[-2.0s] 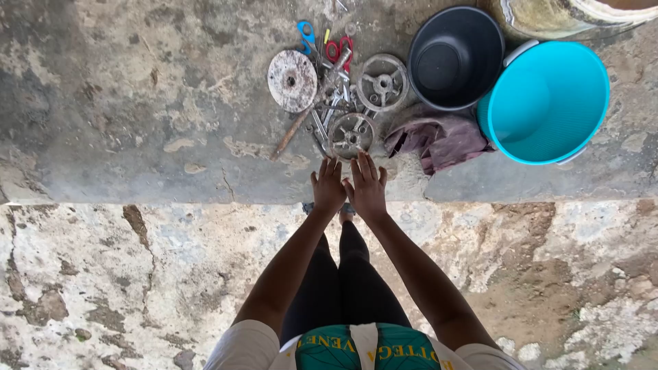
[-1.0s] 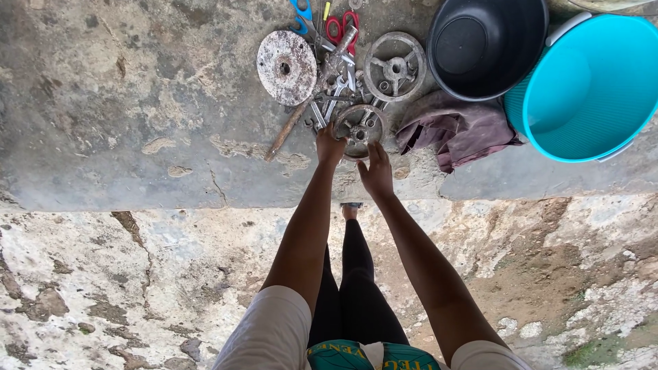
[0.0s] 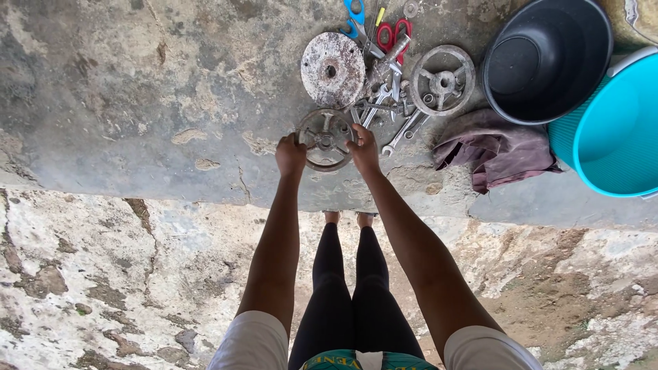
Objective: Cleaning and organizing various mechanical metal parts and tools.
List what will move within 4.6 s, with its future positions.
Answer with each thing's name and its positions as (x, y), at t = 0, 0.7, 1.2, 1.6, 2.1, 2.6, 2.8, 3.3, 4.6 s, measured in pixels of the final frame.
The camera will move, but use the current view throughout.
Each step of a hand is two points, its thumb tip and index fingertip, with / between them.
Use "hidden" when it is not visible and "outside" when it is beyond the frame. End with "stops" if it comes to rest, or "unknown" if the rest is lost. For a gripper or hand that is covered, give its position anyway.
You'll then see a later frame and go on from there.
small dark spoked metal wheel: (326, 140) (284, 137) (301, 130) stops
long combination wrench: (419, 122) (419, 122) (419, 122) (419, 122) (419, 122) (419, 122) (490, 108) (491, 121) (300, 108)
left hand: (300, 144)/(297, 138) (257, 143)/(253, 137) (316, 133)/(312, 122) (338, 146)/(340, 134) (404, 183)/(409, 173) (427, 160)/(430, 149) (424, 150)/(430, 137) (441, 151)/(441, 146) (309, 132)/(306, 123)
right hand: (344, 141)/(354, 124) (340, 116)/(358, 94) (353, 100)/(367, 94) (356, 117)/(365, 108) (422, 160)/(427, 153) (441, 131)/(450, 124) (439, 122)/(450, 126) (462, 140)/(469, 135) (360, 194)/(361, 185)

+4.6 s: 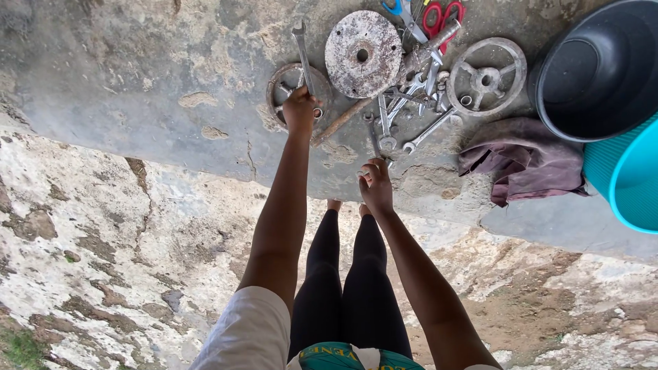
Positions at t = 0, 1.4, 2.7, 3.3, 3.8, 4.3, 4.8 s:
long combination wrench: (305, 67) (296, 19) (299, 41) stops
shiny double open-ended wrench: (385, 117) (385, 117) (410, 108) (423, 140) (346, 154) (279, 145) (280, 141)
left hand: (313, 97)/(310, 86) (269, 42)/(274, 33) (409, 135)/(409, 125) (426, 173)/(430, 164) (358, 189)/(356, 176) (297, 171)/(296, 162) (309, 172)/(297, 160)
right hand: (360, 177)/(363, 168) (368, 172)/(370, 165) (422, 134)/(425, 122) (439, 166)/(436, 159) (366, 183)/(365, 172) (310, 169)/(305, 161) (349, 172)/(351, 163)

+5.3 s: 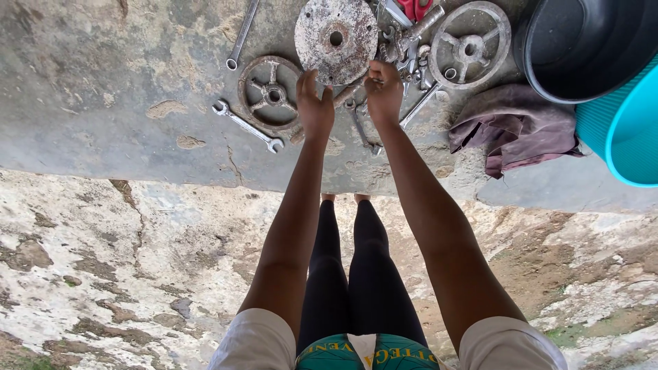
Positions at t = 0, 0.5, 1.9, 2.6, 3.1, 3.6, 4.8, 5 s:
speckled flat metal disc: (336, 39) (344, 40) (324, 32) (323, 33) (300, 35) stops
rusty auger shaft: (367, 78) (367, 78) (367, 78) (367, 78) (367, 78) (372, 80) (231, 147) (199, 127)
left hand: (328, 86)/(317, 70) (320, 53)/(298, 39) (298, 54)/(280, 43) (309, 32)/(299, 34) (363, 98)/(350, 82) (366, 106)/(358, 90) (248, 175)/(251, 175) (217, 160)/(222, 156)
right hand: (368, 78)/(370, 62) (372, 41)/(389, 11) (347, 73)/(345, 52) (342, 90)/(354, 56) (369, 116)/(374, 96) (391, 115)/(397, 95) (240, 184)/(234, 159) (209, 177)/(205, 150)

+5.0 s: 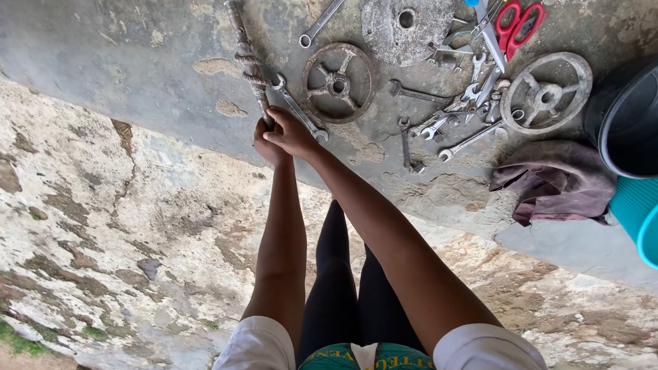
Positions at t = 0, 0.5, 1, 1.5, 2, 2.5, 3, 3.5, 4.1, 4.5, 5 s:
rusty auger shaft: (256, 80) (267, 52) (262, 43) (280, 43) stops
short metal bolt: hidden hidden hidden hidden hidden hidden (399, 129) (371, 112) (382, 116) stops
small metal nut: hidden hidden hidden hidden hidden hidden hidden (356, 116) (349, 129) stops
thin dark wrench: (456, 113) (456, 113) (456, 113) (456, 113) (456, 113) (434, 118) (448, 122) stops
left hand: (270, 120)/(276, 118) (273, 91)/(268, 86) (269, 87)/(258, 71) (329, 145)/(330, 132) (402, 148)/(408, 129) (411, 131)/(418, 111) (389, 115)/(398, 116) (369, 120)/(372, 104) (357, 131)/(360, 124) (362, 137)/(367, 125) (426, 111)/(437, 100)
right hand: (263, 135)/(267, 106) (256, 116)/(269, 87) (286, 141)/(293, 117) (355, 145)/(359, 133) (441, 126)/(455, 95) (431, 132)/(439, 126) (406, 150)/(409, 142) (469, 140)/(476, 132) (464, 143)/(473, 134) (432, 150)/(447, 137) (444, 131)/(451, 132)

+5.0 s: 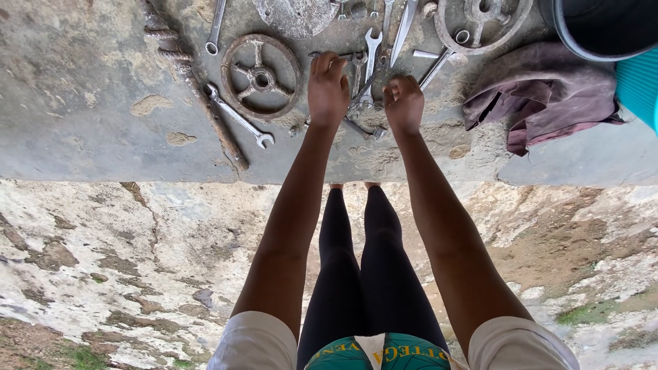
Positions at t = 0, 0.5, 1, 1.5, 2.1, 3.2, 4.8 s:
blue-handled scissors: outside outside outside (351, 47) (317, 118) (340, 115) (340, 115)
left hand: (343, 77)/(344, 61) (358, 3)/outside (369, 5)/outside (366, 5)/(373, 6) (314, 96)/(306, 84) (346, 142)/(290, 128) (346, 146)/(290, 123)
right hand: (385, 86)/(390, 83) (367, 80)/(383, 78) (366, 80)/(380, 76) (366, 79)/(380, 74) (373, 68)/(387, 62) (393, 47)/(397, 42) unknown

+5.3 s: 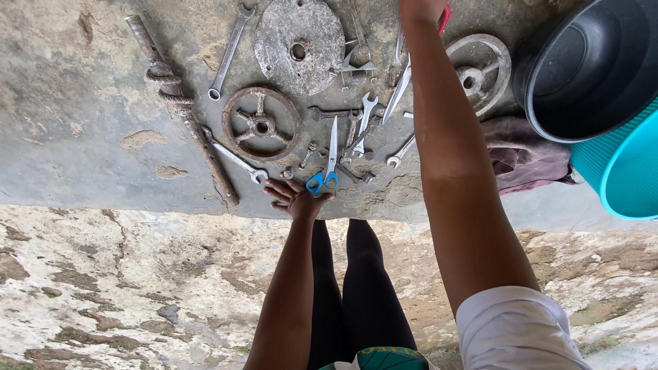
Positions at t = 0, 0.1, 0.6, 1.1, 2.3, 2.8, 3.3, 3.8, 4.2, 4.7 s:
large light grey spoked metal wheel: (472, 78) (472, 78) (472, 78) (472, 78) (472, 78) (473, 117) (479, 108) (471, 237) (430, 287) (401, 287)
yellow-handled screwdriver: hidden hidden (404, 14) (344, 117) (348, 156) stops
thin dark wrench: (360, 137) (360, 137) (360, 137) (360, 137) (389, 163) (398, 165) (398, 165) hidden hidden hidden
left hand: (333, 197)/(278, 174) (333, 197)/(278, 175) (332, 194)/(278, 173) (334, 198)/(281, 177) (337, 205)/(281, 187) (335, 207)/(279, 189) (331, 207)/(274, 191) (309, 206)/(271, 191) (312, 233)/(351, 209) (341, 238)/(345, 232)

